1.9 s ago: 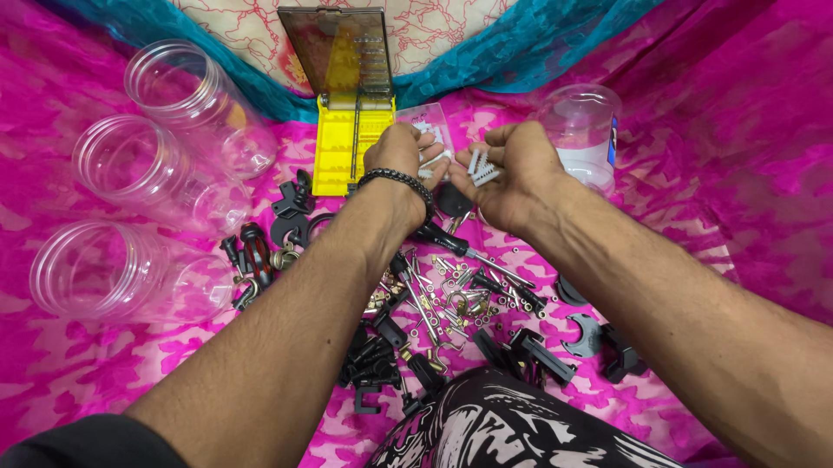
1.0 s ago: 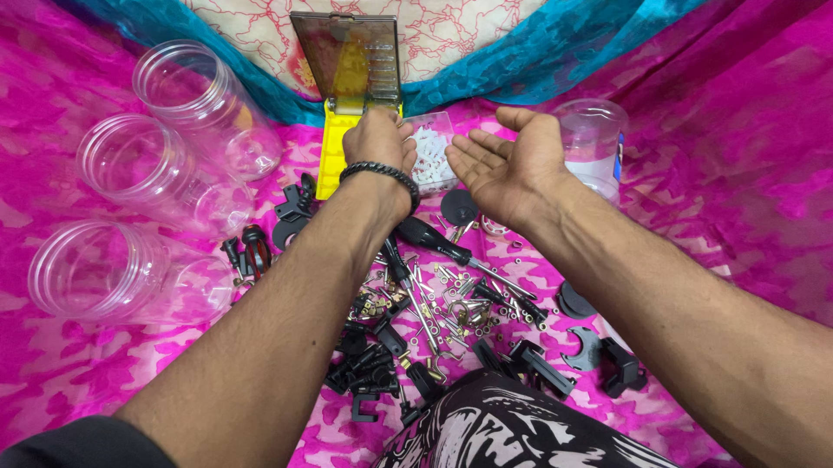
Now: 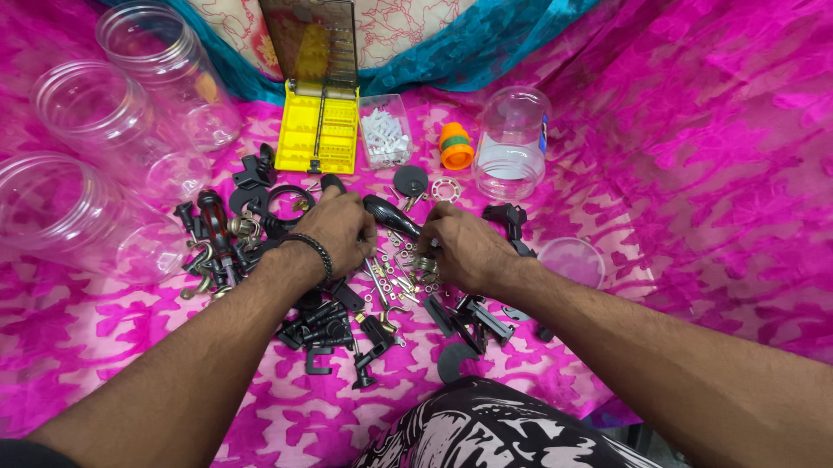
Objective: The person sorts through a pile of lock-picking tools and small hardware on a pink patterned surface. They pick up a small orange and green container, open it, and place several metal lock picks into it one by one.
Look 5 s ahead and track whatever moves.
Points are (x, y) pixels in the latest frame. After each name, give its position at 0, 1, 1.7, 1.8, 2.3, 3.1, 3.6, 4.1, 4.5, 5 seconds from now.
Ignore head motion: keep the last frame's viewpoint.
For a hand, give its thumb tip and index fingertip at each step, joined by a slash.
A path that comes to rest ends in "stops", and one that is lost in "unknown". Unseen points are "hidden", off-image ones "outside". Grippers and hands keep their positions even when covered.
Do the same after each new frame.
orange and green bit holder: (456, 146) (456, 146) (456, 146) (456, 146) (456, 146) (456, 146) (456, 146) (456, 146) (454, 156) (374, 206)
black-handled screwdriver: (364, 257) (356, 235) (336, 209) (332, 204) (366, 242) hidden hidden (441, 268) stops
black-handled screwdriver: (416, 234) (444, 239) stops
left hand: (366, 252)/(368, 243) (286, 274)/(282, 240) (330, 285)/(331, 252) (331, 287)/(331, 247) (309, 277)/(310, 259) (314, 186)/(305, 175) (324, 186)/(316, 155) (323, 214)/(323, 195) (307, 240)/(304, 237) (329, 219)/(323, 224)
right hand: (441, 258)/(422, 251) (367, 284)/(363, 266) (363, 264)/(335, 212) (356, 261)/(327, 205) (387, 255)/(377, 237) (363, 229)/(352, 207) (362, 231)/(363, 224) (409, 173)/(412, 154) (437, 193)/(442, 163) (368, 229)/(392, 206)

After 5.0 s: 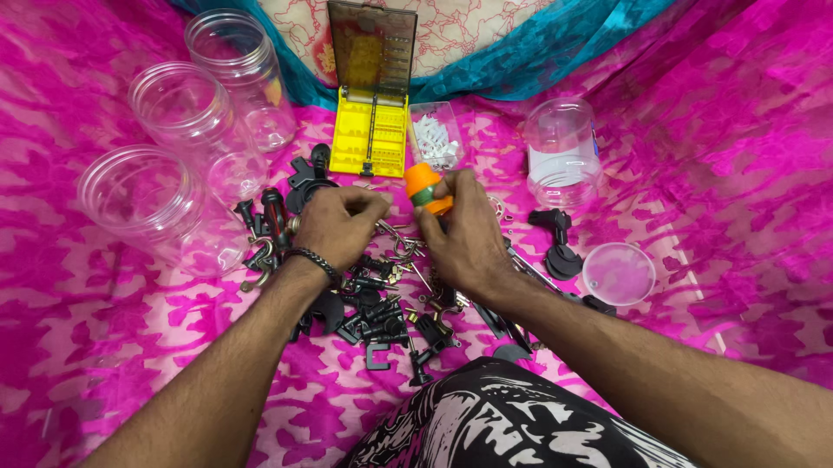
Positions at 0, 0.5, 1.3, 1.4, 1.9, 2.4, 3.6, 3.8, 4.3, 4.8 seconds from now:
orange and green bit holder: (428, 190) (369, 205) (363, 205) (363, 212) (358, 219) (349, 185) (386, 170) (387, 173) (385, 153) (385, 141)
small metal bit: hidden hidden hidden hidden hidden hidden (430, 166) (422, 166) (421, 151) (433, 131)
left hand: (387, 200)/(380, 205) (387, 220)/(355, 197) (377, 223)/(354, 186) (374, 230)/(360, 190) (368, 239)/(354, 199) (370, 191)/(354, 159) (416, 191)/(387, 140) (416, 191)/(386, 140) (422, 171)/(370, 126) (425, 167)/(369, 109)
right hand: (423, 210)/(447, 189) (418, 250)/(419, 219) (423, 234)/(417, 223) (408, 232)/(405, 217) (387, 230)/(395, 221) (407, 214)/(420, 210) (445, 159)/(437, 158) (438, 159)/(432, 159) (435, 139)/(431, 142) (453, 114)/(446, 128)

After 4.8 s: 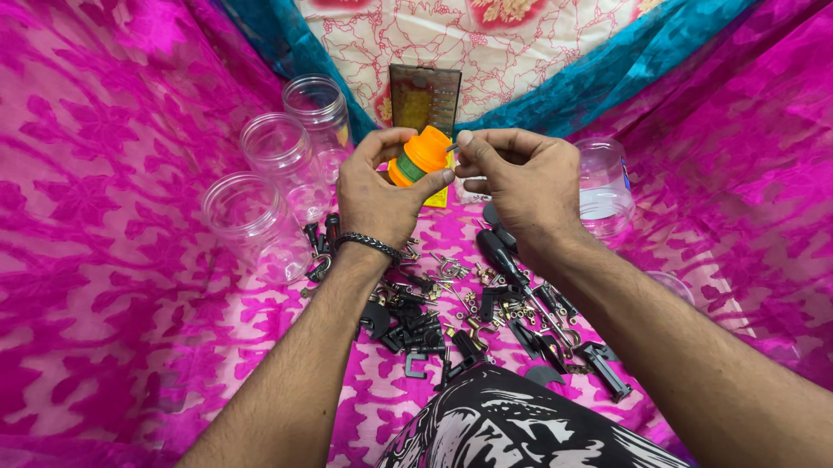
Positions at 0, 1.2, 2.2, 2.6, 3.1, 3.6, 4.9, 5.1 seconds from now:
orange and green bit holder: (420, 157) (420, 153) (411, 238) (409, 229) (432, 230) (434, 238) (422, 172) (421, 167)
small metal bit: (452, 148) (449, 142) (412, 209) (420, 208) (432, 205) (434, 212) hidden hidden
left hand: (448, 176)/(411, 136) (448, 170)/(419, 122) (418, 233)/(412, 211) (419, 233)/(414, 209) (439, 230)/(432, 207) (438, 237)/(436, 217) (437, 181)/(422, 149) (436, 180)/(422, 146)
right hand: (464, 136)/(461, 148) (457, 132)/(455, 138) (465, 260)/(463, 244) (468, 249)/(462, 243) (460, 258)/(459, 246) (463, 244)/(471, 246) (451, 156)/(448, 158) (455, 157)/(454, 159)

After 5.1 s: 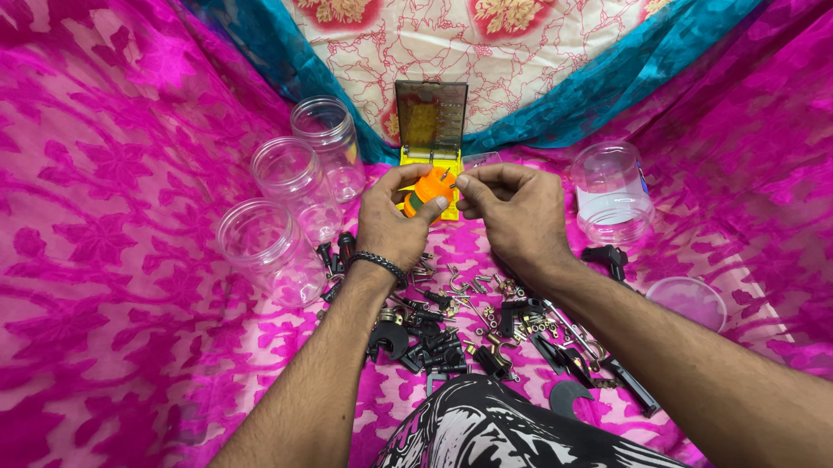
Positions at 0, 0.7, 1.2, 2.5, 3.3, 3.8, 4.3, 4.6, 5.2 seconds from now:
orange and green bit holder: (429, 192) (431, 194) (437, 207) (404, 242) (414, 242) (416, 227) (440, 207) (444, 196) (442, 193)
small metal bit: hidden hidden hidden hidden hidden (435, 226) (459, 187) (462, 174) (458, 169)
left hand: (444, 204)/(429, 172) (448, 206)/(436, 172) (436, 199)/(433, 164) (401, 216)/(400, 210) (421, 226)/(413, 216) (424, 213)/(415, 200) (450, 200)/(437, 181) (461, 190)/(448, 167) (463, 190)/(452, 163)
right hand: (462, 182)/(462, 184) (459, 186)/(458, 185) (467, 208)/(470, 199) (463, 265)/(450, 268) (433, 232)/(437, 233) (443, 230)/(448, 229) (475, 188)/(469, 186) (478, 172)/(473, 168) (467, 174)/(466, 171)

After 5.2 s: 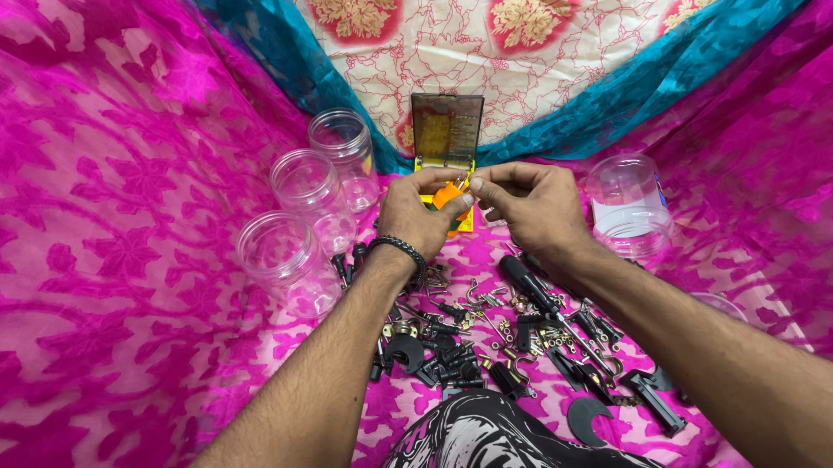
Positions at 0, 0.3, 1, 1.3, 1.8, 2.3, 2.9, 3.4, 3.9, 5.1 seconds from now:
orange and green bit holder: (450, 204) (453, 208) (466, 201) (455, 228) (453, 253) (454, 249) (457, 231) (460, 213) (456, 210) (465, 212)
small metal bit: hidden hidden hidden hidden hidden hidden (484, 226) (476, 191) (470, 186) (479, 180)
left hand: (470, 201)/(460, 175) (469, 203)/(460, 181) (465, 182)/(464, 153) (455, 205)/(453, 189) (461, 237)/(458, 222) (461, 234)/(453, 208) (467, 218)/(451, 195) (472, 203)/(460, 182) (473, 201)/(462, 173) (472, 194)/(458, 170)
right hand: (475, 185)/(474, 183) (476, 189)/(470, 189) (510, 273)/(504, 266) (528, 274)/(511, 263) (503, 296)/(501, 288) (509, 299)/(507, 287) (493, 231)/(490, 230) (486, 188)/(483, 185) (479, 192)/(477, 191) (493, 175)/(498, 147)

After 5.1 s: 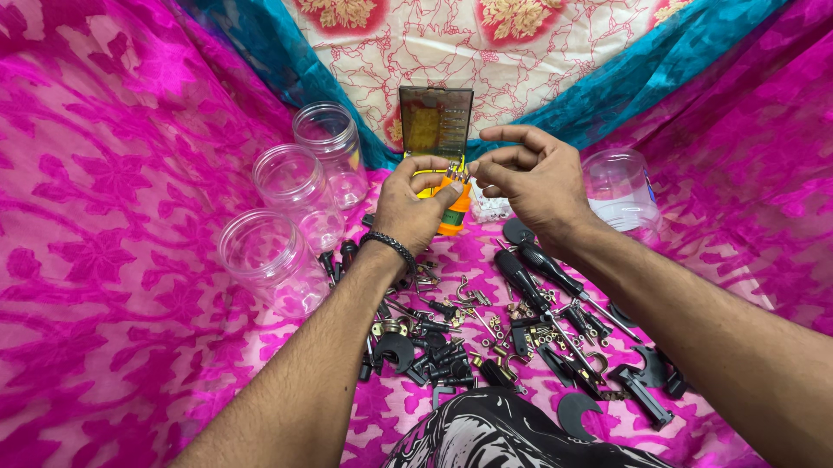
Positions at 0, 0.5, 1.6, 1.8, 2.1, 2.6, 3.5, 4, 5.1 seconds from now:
orange and green bit holder: (452, 207) (451, 216) (446, 246) (443, 246) (446, 243) (446, 244) (448, 207) (455, 192) (447, 198)
small metal bit: hidden hidden hidden hidden hidden (526, 306) (471, 188) (476, 165) hidden
left hand: (458, 188)/(444, 164) (457, 190)/(449, 175) (458, 217)/(450, 212) (456, 217)/(449, 213) (459, 216)/(453, 212) (460, 214)/(454, 211) (463, 190)/(441, 168) (459, 174)/(454, 154) (451, 159)/(454, 148)
right hand: (479, 168)/(483, 140) (473, 186)/(475, 155) (543, 306)/(524, 298) (538, 312)/(519, 300) (531, 310)/(520, 299) (530, 303)/(527, 296) (484, 183)/(475, 179) (490, 156)/(492, 147) (493, 187)/(481, 160)

